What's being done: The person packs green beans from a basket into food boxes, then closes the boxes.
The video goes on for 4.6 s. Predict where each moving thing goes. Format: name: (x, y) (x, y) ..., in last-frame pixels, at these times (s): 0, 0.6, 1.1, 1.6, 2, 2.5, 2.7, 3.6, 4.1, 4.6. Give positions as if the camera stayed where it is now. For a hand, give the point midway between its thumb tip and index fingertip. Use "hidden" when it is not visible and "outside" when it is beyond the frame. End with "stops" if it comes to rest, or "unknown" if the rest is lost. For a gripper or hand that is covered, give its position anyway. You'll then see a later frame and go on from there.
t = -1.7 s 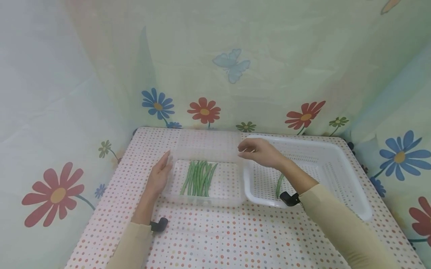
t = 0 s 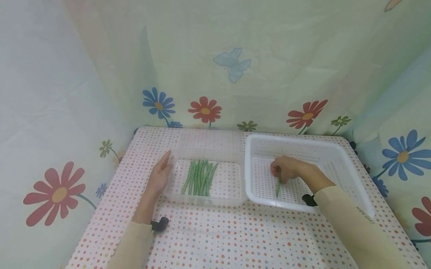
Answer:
green bean: (279, 182) (272, 173) (263, 161) (245, 155) (236, 149) (224, 159) (222, 166) (219, 176) stops
right hand: (289, 180) (282, 173) (271, 164) (252, 155) (244, 149) (232, 144) (227, 155) (224, 164) (221, 153) (227, 132)

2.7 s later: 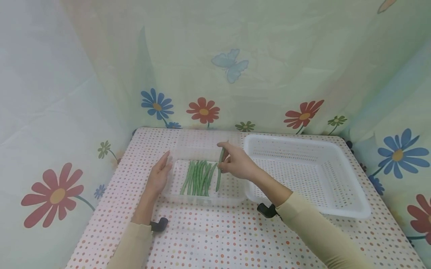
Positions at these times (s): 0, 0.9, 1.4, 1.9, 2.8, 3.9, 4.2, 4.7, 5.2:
green bean: (220, 166) (218, 176) stops
translucent plastic box lid: (208, 144) (208, 144) (208, 144) (208, 144) (207, 144) (206, 143) (206, 142) (198, 129) (186, 116)
left hand: (179, 156) (179, 156) (180, 156) (185, 133) (192, 142) (192, 139) (193, 136) (178, 112) (157, 100)
right hand: (226, 154) (223, 164) (220, 153) (225, 132) (232, 137) (234, 137) (234, 135) (219, 126) (224, 114)

